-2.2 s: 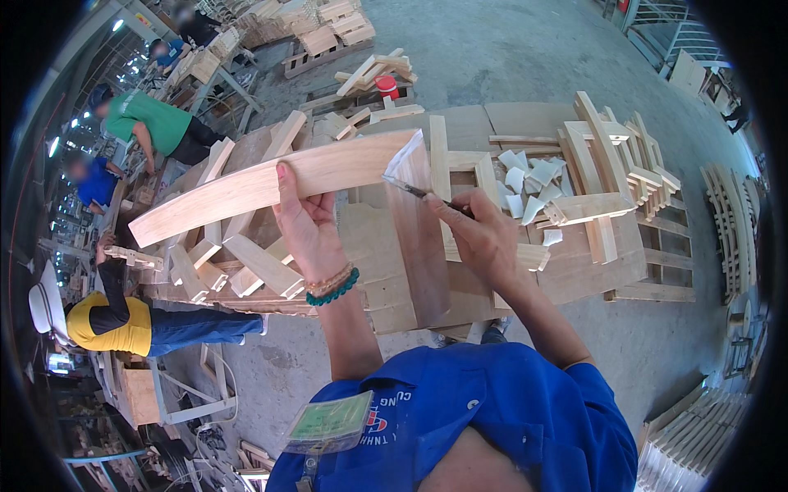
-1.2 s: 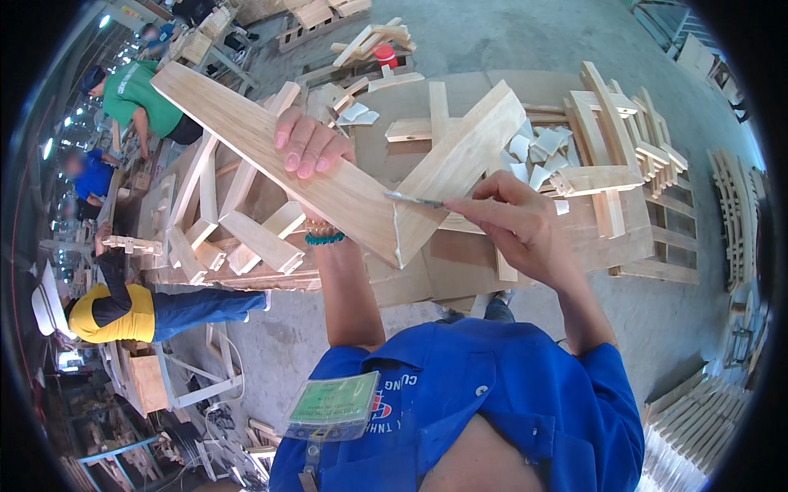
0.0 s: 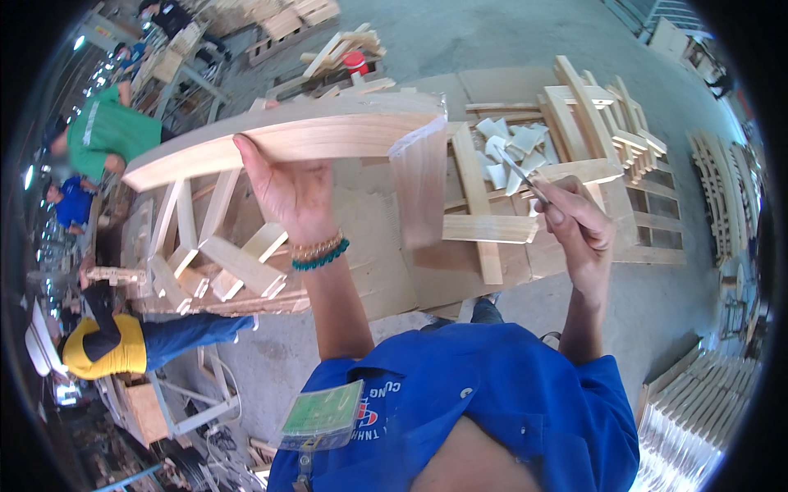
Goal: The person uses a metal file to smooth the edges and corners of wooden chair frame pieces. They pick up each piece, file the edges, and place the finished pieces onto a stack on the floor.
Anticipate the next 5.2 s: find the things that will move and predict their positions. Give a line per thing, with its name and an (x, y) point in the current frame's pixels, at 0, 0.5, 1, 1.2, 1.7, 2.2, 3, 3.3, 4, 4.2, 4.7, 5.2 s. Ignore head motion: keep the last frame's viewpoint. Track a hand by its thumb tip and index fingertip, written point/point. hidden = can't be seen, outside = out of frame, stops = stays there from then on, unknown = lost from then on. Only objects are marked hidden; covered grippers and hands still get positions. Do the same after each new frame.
small metal file: (524, 180) (461, 184) (459, 185) (493, 184) (646, 214) (562, 252) (617, 175) (609, 169) (600, 191) (584, 189) (553, 200) (571, 240)
L-shaped wooden frame piece: (326, 133) (348, 135) (348, 140) (356, 134) (514, 199) (499, 248) (590, 129) (580, 126) (586, 133) stops
L-shaped wooden frame piece: (219, 203) (219, 203) (219, 203) (219, 203) (219, 203) (219, 203) (219, 203) (219, 203) (219, 203) (219, 203) (219, 203) (192, 162)
left hand: (234, 145)/(265, 114) (297, 117)/(310, 112) (301, 120)/(315, 114) (326, 108)/(339, 104) (509, 227)/(507, 188) (477, 264)/(500, 239) (525, 231)/(530, 209) (507, 235)/(505, 214) (447, 242)/(440, 220) (391, 241)/(383, 218) (239, 205)/(215, 191) (233, 201)/(210, 183)
right hand: (540, 219)/(533, 191) (501, 215)/(484, 188) (498, 213)/(481, 187) (524, 211)/(515, 184) (628, 225)/(633, 208) (563, 252)/(562, 246) (612, 168)/(611, 173) (609, 170)/(610, 172) (599, 192)/(599, 189) (576, 185)/(580, 193) (555, 209)/(561, 212) (567, 240)/(573, 239)

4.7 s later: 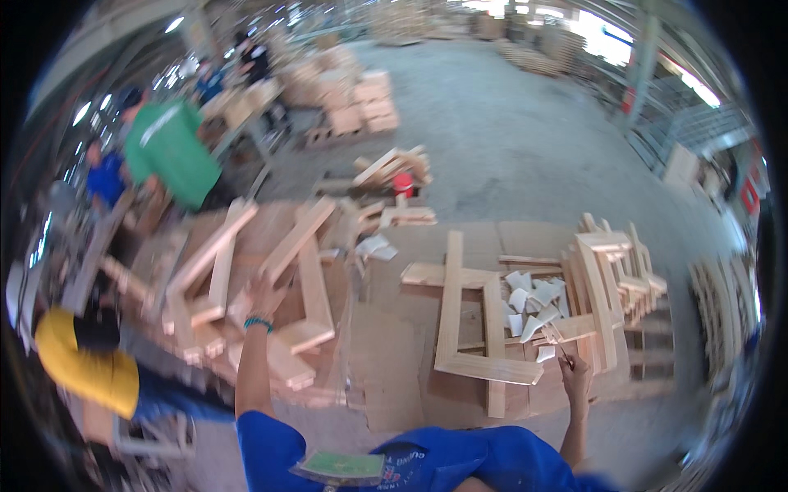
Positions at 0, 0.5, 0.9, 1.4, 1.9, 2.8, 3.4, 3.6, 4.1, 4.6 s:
small metal file: (563, 351) (571, 384) (564, 348) (503, 346) (456, 370) (466, 397) (555, 301) (543, 302) (551, 351) (648, 393)
L-shaped wooden frame piece: (283, 256) (287, 253) (257, 247) (377, 302) (379, 315) (391, 323) (465, 295) (463, 299) (505, 311) (601, 306)
left hand: (288, 290)/(268, 266) (281, 282)/(264, 255) (261, 238)/(266, 239) (339, 270)/(360, 248) (335, 274)/(355, 256) (334, 280)/(359, 262) (399, 276)/(418, 268) (398, 278)/(419, 273) (403, 275)/(426, 269) (567, 349)/(563, 308)
right hand: (563, 358)/(567, 361) (568, 384)/(573, 384) (559, 351)/(559, 348) (529, 362)/(521, 348) (489, 380)/(476, 371) (503, 393)/(490, 387) (564, 329)/(564, 310) (555, 330)/(554, 311) (559, 369)/(560, 356) (627, 385)/(621, 381)

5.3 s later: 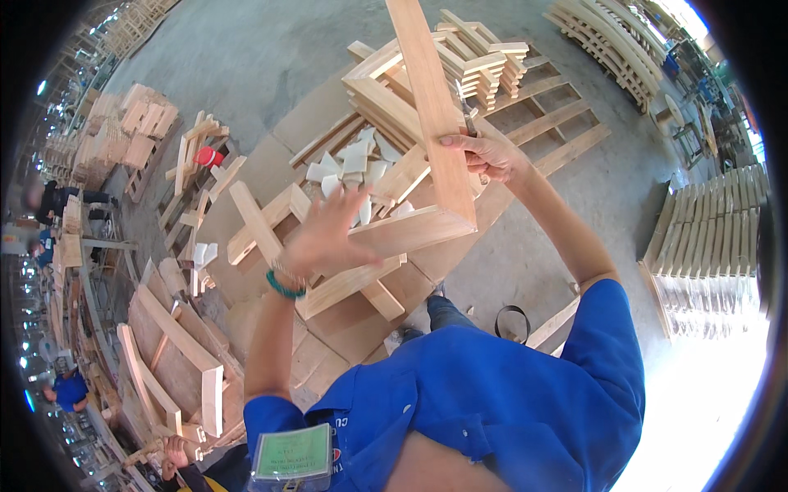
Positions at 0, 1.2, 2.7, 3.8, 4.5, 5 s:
small metal file: (468, 121) (532, 158) (230, 381) (214, 422) (256, 290) (427, 219)
L-shaped wooden frame piece: (440, 123) (414, 81) (406, 72) stops
L-shaped wooden frame piece: (264, 236) (264, 236) (154, 442) (156, 476) (145, 364) (179, 374)
left hand: (372, 244)/(362, 177) (406, 178)/(377, 152) (132, 415)/(124, 371) (129, 457)/(114, 417) (122, 380)/(125, 344) (146, 322)/(165, 337)
right hand: (442, 142)/(435, 141) (518, 174)/(514, 170) (264, 369)/(236, 383) (241, 406)/(219, 424) (292, 308)/(273, 301) (408, 238)/(394, 241)

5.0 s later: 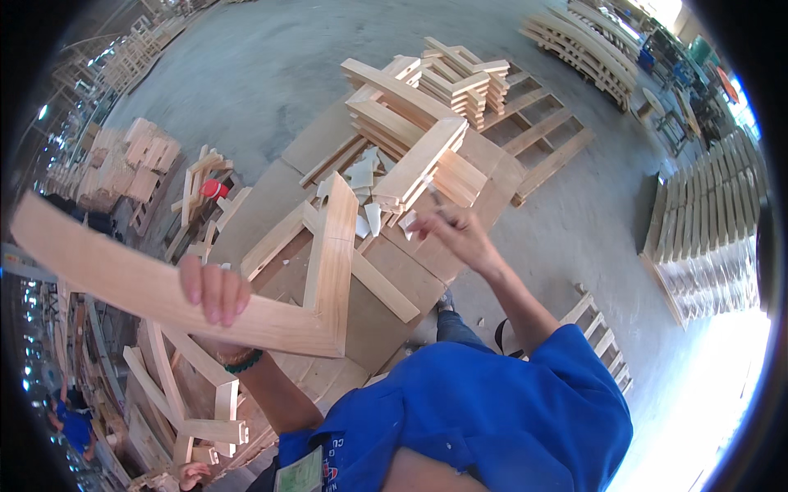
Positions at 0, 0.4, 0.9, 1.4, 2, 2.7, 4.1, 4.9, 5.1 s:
small metal file: (437, 200) (502, 149) (394, 252) (398, 275) (397, 290) (380, 281) (177, 359) (168, 391) (165, 396)
L-shaped wooden frame piece: (215, 307) (215, 232) (260, 331) (293, 311) (295, 284) (287, 298) stops
L-shaped wooden frame piece: (166, 375) (166, 375) (166, 375) (166, 375) (166, 375) (173, 385) (139, 330) (142, 345) (138, 347)
left hand: (176, 282)/(194, 300) (215, 229)/(250, 244) (227, 315)/(239, 326) (278, 304)/(282, 300) (282, 268)/(287, 266) (204, 421)/(215, 429) (216, 438)/(190, 388) (223, 451)/(196, 398) (224, 455)/(195, 401)
right hand: (422, 217)/(409, 225) (481, 157)/(464, 168) (376, 263)/(379, 274) (382, 294)/(390, 298) (392, 306)/(393, 304) (379, 293)/(381, 292) (207, 332)/(174, 355) (194, 366)/(168, 396) (193, 373)/(163, 402)

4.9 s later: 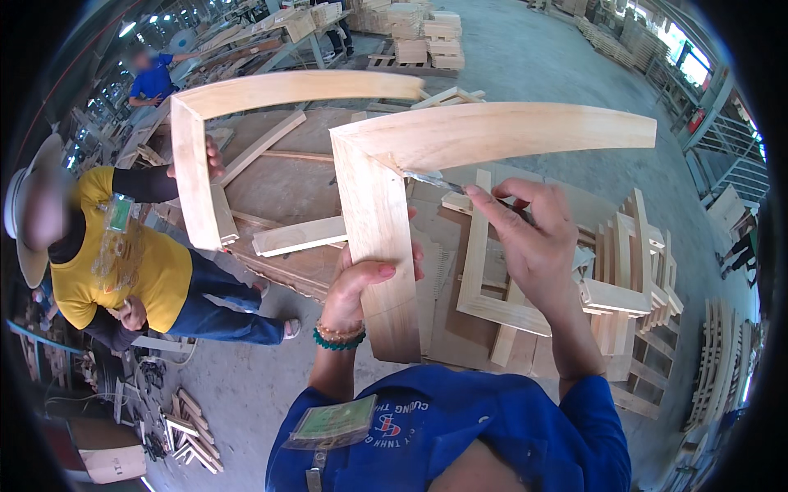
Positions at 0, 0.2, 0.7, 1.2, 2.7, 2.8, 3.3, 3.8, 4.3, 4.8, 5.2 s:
small metal file: (456, 187) (452, 184) (446, 189) (441, 194) (445, 200) (447, 206) (438, 187) (436, 190) (531, 304) (559, 329) (545, 347)
L-shaped wooden frame piece: (456, 135) (455, 132) (445, 136) (437, 140) (450, 140) (449, 140) (441, 132) (455, 133) (474, 186) (556, 249) (565, 297)
L-shaped wooden frame piece: (271, 87) (271, 87) (271, 87) (271, 87) (271, 87) (271, 87) (271, 87) (271, 87) (271, 87) (271, 87) (422, 227)
left hand: (389, 270)/(404, 211) (388, 274)/(404, 212) (386, 278)/(402, 217) (385, 279)/(395, 215) (395, 270)/(410, 218) (392, 269)/(409, 215) (384, 270)/(406, 215) (390, 260)/(405, 212) (406, 244)/(412, 228) (457, 274)/(471, 283) (427, 228)/(410, 225)
right hand: (500, 214)/(473, 193) (495, 215)/(470, 190) (494, 225)/(466, 193) (488, 230)/(461, 199) (490, 240)/(468, 206) (492, 243)/(468, 208) (480, 227)/(456, 190) (482, 222)/(463, 194) (530, 316)/(535, 302) (561, 333)/(574, 293) (534, 352)/(555, 339)

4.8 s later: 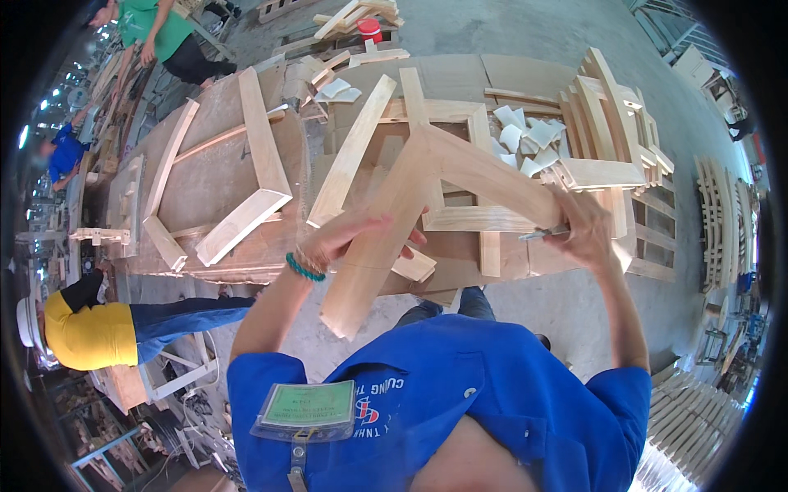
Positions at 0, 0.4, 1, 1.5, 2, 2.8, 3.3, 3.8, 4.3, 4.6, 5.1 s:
small metal file: (544, 232) (535, 246) (539, 215) (491, 182) (515, 169) (341, 223) (521, 132) (686, 261) (630, 261) (614, 247) (503, 262)
L-shaped wooden frame piece: (492, 178) (543, 199) (555, 179) (510, 182) (506, 221) stops
L-shaped wooden frame piece: (346, 164) (350, 159) (301, 159) (166, 250) (225, 224) (201, 250) (244, 144) (511, 129) (513, 164) (496, 167) (407, 148)
left hand: (388, 217)/(416, 213) (360, 156)/(343, 159) (305, 152)/(319, 152) (168, 262)/(191, 221) (170, 213)/(196, 180) (124, 286)/(124, 229) (162, 173)/(185, 145) (523, 170)/(506, 121) (545, 150)/(508, 117) (491, 81)/(490, 82) (396, 45)/(445, 56)
right hand: (549, 234)/(551, 186) (525, 255)/(545, 233) (516, 222)/(540, 209) (474, 187)/(501, 177) (516, 179)/(514, 163) (421, 230)/(366, 223) (534, 174)/(526, 142) (655, 243)/(649, 223) (607, 252)/(597, 246) (592, 244)/(581, 237) (505, 265)/(503, 210)

